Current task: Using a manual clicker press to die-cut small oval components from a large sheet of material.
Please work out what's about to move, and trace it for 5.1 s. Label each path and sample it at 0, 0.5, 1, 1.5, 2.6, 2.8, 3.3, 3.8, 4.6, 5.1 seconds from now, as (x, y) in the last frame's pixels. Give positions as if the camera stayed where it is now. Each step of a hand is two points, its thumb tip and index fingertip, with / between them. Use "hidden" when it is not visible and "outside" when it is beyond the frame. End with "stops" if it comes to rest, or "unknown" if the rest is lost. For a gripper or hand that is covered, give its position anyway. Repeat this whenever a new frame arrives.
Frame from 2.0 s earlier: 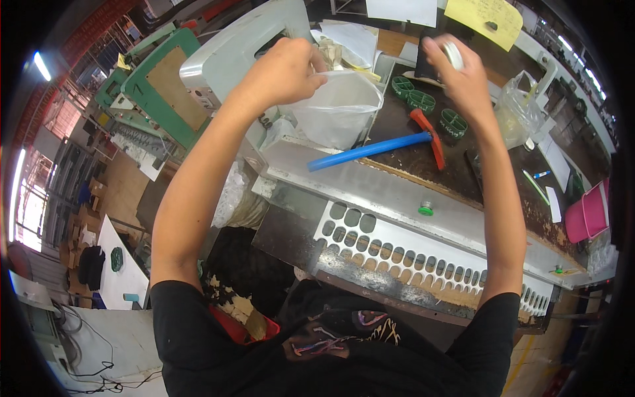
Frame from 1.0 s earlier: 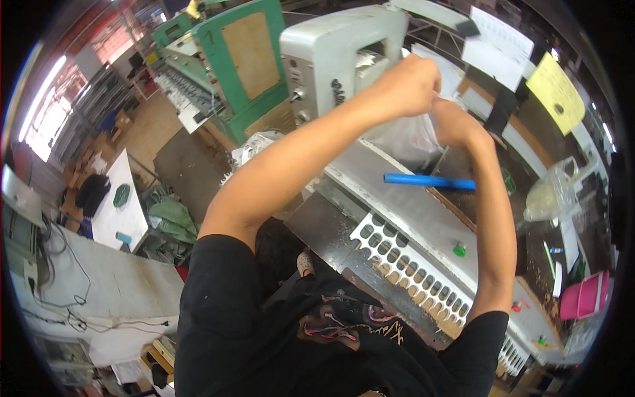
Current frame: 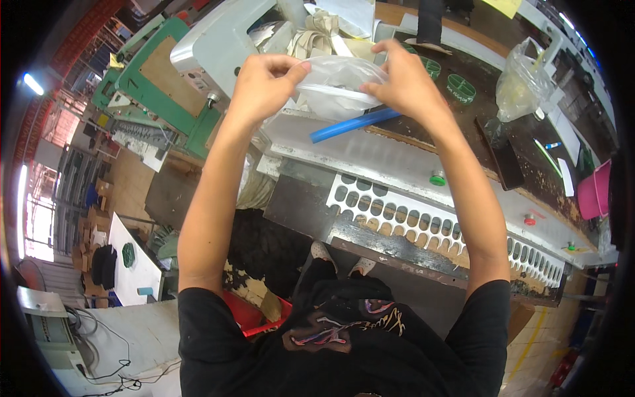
green oval cutting die: (460, 88) (460, 88) (460, 88) (460, 88) (460, 88) (460, 88) (460, 88) (460, 88) (466, 91) (455, 225)
dark sliding press table: (402, 248) (402, 248) (402, 248) (402, 248) (402, 248) (389, 247) (390, 257) (376, 303) stops
large white sheet with oval holes: (422, 213) (422, 213) (422, 213) (422, 213) (422, 213) (433, 221) (433, 225) (437, 249) stops
left hand: (304, 68)/(304, 67) (288, 86)/(311, 80) (297, 82)/(305, 75) (317, 87)/(319, 78) (339, 134)/(333, 128) (349, 255)/(349, 241) (349, 266)/(348, 251) (404, 206)/(402, 202) (464, 104)/(456, 75) (433, 244)/(461, 189)
right hand: (363, 85)/(376, 58) (361, 65)/(345, 70) (360, 61)/(362, 64) (360, 83)/(352, 68) (374, 146)/(388, 123) (383, 267)/(393, 253) (387, 278)/(396, 268) (387, 270)/(393, 256) (378, 267)/(380, 251) (380, 268)/(383, 253)

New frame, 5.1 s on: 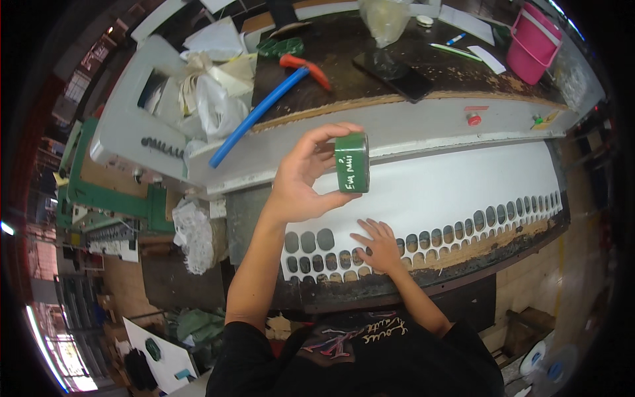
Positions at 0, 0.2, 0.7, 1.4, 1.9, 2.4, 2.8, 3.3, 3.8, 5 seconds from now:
green oval cutting die: (352, 164) (334, 193) (341, 234) (370, 229) (351, 230) (348, 229) (349, 234) (349, 230) (350, 232) (333, 175)
dark sliding press table: (377, 288) (377, 288) (377, 288) (377, 288) (377, 288) (377, 288) (377, 288) (377, 288) (377, 288) (357, 222)
large white sheet with oval holes: (412, 208) (412, 208) (412, 208) (412, 208) (412, 208) (412, 208) (412, 208) (412, 208) (412, 208) (404, 177)
left hand: (358, 197)/(346, 128) (343, 224)/(331, 165) (347, 249)/(329, 224) (340, 256)/(329, 235) (339, 255)/(332, 239) (349, 258)/(333, 237) (352, 261)/(337, 241) (352, 259)/(337, 237) (351, 259)/(337, 238) (349, 251)/(339, 238)
right hand: (358, 249)/(353, 235) (359, 246)/(353, 231) (352, 247)/(352, 215) (382, 242)/(372, 214) (351, 245)/(359, 219) (352, 246)/(351, 214) (351, 250)/(351, 220) (351, 246)/(352, 217) (351, 247)/(351, 218) (334, 165)/(349, 172)

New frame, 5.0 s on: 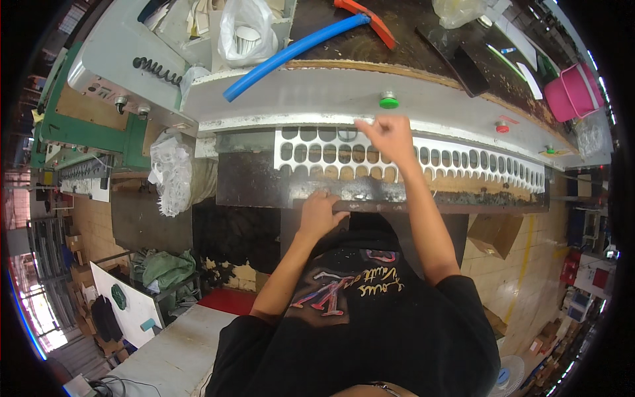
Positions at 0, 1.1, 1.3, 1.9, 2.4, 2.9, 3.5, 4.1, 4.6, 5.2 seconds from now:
green oval cutting die: (347, 132) (347, 132) (347, 132) (346, 188) (364, 228) (355, 234) (346, 246) (372, 192) (367, 195) (369, 184)
dark sliding press table: (367, 190) (374, 194) (374, 208) (334, 269) stops
large white sheet with oval holes: (417, 154) (404, 145) (404, 148) (403, 175) stops
stack of white cut pieces: hidden hidden hidden hidden (355, 226) (343, 233) (326, 234) (259, 182) (259, 188) (259, 188)
left hand: (346, 215)/(338, 200) (341, 196)/(338, 182) (341, 209)/(337, 197) (329, 203)/(324, 183) (338, 217)/(335, 201) (352, 231)/(354, 217) (338, 228)/(345, 226) (268, 179)/(255, 169) (360, 226)/(351, 197) (364, 219)/(357, 189)
right hand: (358, 124)/(371, 135) (368, 198)/(376, 185) (367, 208)/(377, 197) (336, 194)/(351, 178) (363, 232)/(371, 212) (351, 247)/(348, 235) (345, 260)/(340, 235) (363, 198)/(385, 182) (366, 211)/(374, 181) (366, 201)/(373, 170)

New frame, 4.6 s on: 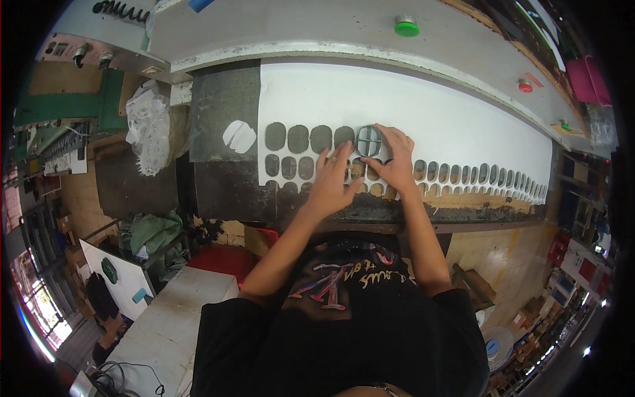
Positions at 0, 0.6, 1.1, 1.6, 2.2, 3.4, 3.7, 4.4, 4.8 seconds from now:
green oval cutting die: (368, 141) (370, 129) (374, 73) hidden hidden (372, 135) (370, 130) stops
dark sliding press table: (362, 208) (362, 208) (371, 142) (372, 119) (378, 120) (355, 207) stops
large white sheet with oval holes: (407, 122) (407, 122) (427, 105) (406, 91) (407, 90) (412, 122) stops
left hand: (360, 176)/(350, 143) (363, 168)/(357, 134) (353, 173)/(343, 157) (357, 151)/(344, 134) (348, 147)/(345, 128) (351, 165)/(344, 140) (347, 161)/(341, 138) (348, 158)/(343, 139) (342, 153)/(340, 137)
right hand: (366, 160)/(376, 126) (366, 148)/(376, 113) (371, 89)/(383, 90) (375, 134)/(385, 130) (377, 150)/(385, 135) (362, 134)/(377, 121) (360, 129)/(375, 120) stops

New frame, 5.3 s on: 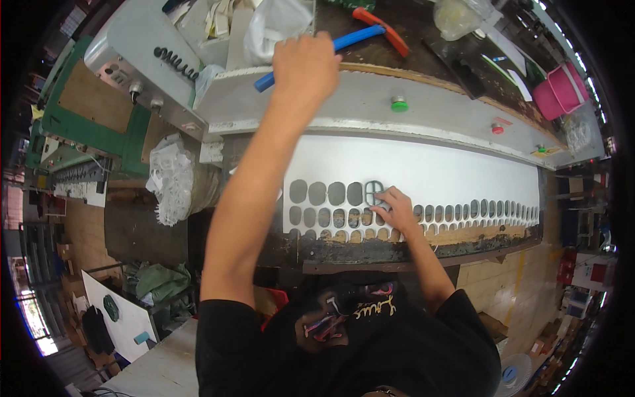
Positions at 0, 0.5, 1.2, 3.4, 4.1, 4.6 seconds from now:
green oval cutting die: (374, 193) (379, 191) (379, 191) (369, 224) (366, 242) (368, 243)
hammer with blue handle and orange head: (339, 43) (361, 37) (331, 211) (378, 63) stops
stack of white cut pieces: hidden hidden hidden (344, 223) (347, 238) (335, 238)
left hand: (342, 55)/(326, 46) (344, 64)/(324, 73) (320, 235)/(314, 239) (341, 216)/(348, 209) (352, 233)/(357, 225) (330, 226)/(332, 224)
right hand: (372, 207)/(380, 194) (370, 203)/(381, 203) (364, 205)/(375, 203) (366, 235)/(370, 216) (360, 252)/(358, 235) (365, 247)/(357, 234)

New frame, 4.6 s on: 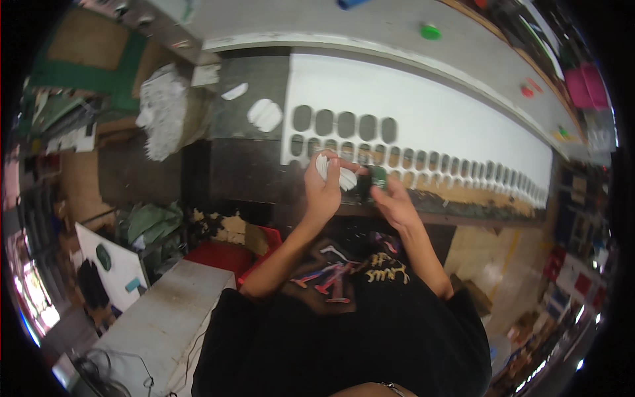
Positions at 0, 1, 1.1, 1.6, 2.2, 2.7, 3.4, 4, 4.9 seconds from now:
green oval cutting die: (375, 183) (368, 197) (373, 196) (376, 190) (376, 190) (376, 190) (376, 190) (370, 188) (402, 140)
dark sliding press table: (357, 207) (357, 207) (357, 207) (357, 207) (357, 207) (357, 207) (357, 207) (405, 199) (400, 206)
large white sheet with oval holes: (419, 121) (419, 121) (419, 121) (419, 121) (419, 121) (419, 121) (419, 121) (430, 125) (436, 128)
stack of white cut pieces: (265, 115) (232, 93) (233, 84) (212, 18) hidden hidden hidden hidden hidden
stack of white cut pieces: (337, 174) (233, 93) (234, 85) (212, 21) hidden hidden hidden hidden hidden
left hand: (334, 158)/(336, 157) (238, 96)/(229, 84) (239, 94)/(231, 80) (230, 22)/(213, 10) outside outside (335, 150)/(332, 145) (347, 201)/(343, 195) (395, 171)/(387, 139)
right hand: (371, 188)/(363, 172) (383, 209)/(386, 193) (385, 208)/(389, 191) (401, 159)/(406, 153) outside outside (383, 125)/(393, 113) (373, 198)/(364, 174) (397, 157)/(406, 126)

